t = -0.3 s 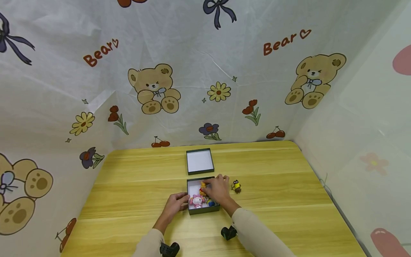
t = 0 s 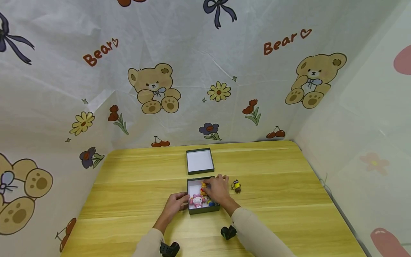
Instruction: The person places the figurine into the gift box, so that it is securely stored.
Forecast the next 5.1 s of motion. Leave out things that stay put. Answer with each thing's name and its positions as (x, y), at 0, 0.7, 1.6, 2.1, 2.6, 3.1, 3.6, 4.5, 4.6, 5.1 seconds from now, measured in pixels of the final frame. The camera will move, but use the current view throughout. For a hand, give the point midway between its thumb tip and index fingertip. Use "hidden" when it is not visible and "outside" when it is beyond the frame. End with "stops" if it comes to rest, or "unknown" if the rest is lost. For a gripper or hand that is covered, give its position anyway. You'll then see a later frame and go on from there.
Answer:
right hand: (204, 186) (206, 187) (206, 187) (208, 184) (223, 179) (238, 179) (237, 182) (237, 184) (236, 184) (232, 182)

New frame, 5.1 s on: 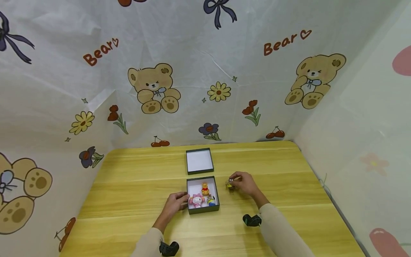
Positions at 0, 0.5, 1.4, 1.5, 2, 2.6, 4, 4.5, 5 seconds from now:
yellow and black minion figurine: (230, 184) (225, 182) (214, 182) (212, 182) (204, 184) (197, 187) (193, 190) stops
right hand: (232, 182) (226, 179) (214, 179) (213, 179) (206, 182) (199, 183) (197, 187) stops

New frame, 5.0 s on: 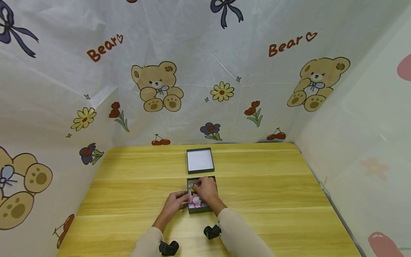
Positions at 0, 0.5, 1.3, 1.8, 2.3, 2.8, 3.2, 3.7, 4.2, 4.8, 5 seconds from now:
left hand: (191, 195) (191, 194) (191, 194) (190, 192) (186, 181) (183, 168) (182, 160) (187, 158) (188, 160) (193, 160) (193, 159)
right hand: (196, 187) (197, 185) (197, 183) (203, 178) (216, 166) (221, 156) stops

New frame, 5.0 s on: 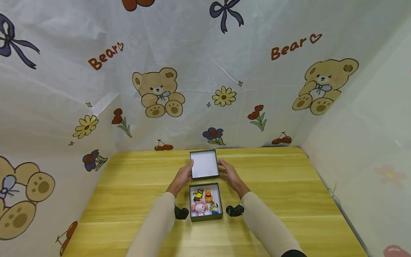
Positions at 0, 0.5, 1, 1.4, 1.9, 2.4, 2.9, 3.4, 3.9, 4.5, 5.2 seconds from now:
dark green gift box lid: (204, 165) (203, 165) (203, 164) (202, 163) (203, 163) (203, 163) (203, 166) (205, 169) (206, 173) (206, 182) (205, 189)
left hand: (195, 164) (193, 164) (192, 164) (192, 161) (190, 160) (190, 159) (190, 162) (192, 167) (195, 171) (198, 183) (198, 195)
right hand: (222, 160) (221, 160) (221, 159) (221, 158) (221, 160) (222, 160) (221, 163) (222, 165) (222, 171) (223, 181) (221, 193)

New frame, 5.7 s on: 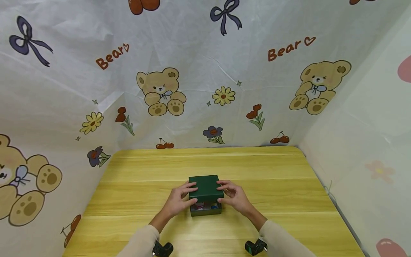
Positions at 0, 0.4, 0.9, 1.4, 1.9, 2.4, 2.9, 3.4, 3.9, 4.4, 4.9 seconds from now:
left hand: (200, 195) (201, 199) (201, 204) (202, 206) (201, 207) (201, 207) (201, 207) (201, 208) stops
right hand: (220, 195) (219, 199) (219, 201) (218, 203) (216, 205) stops

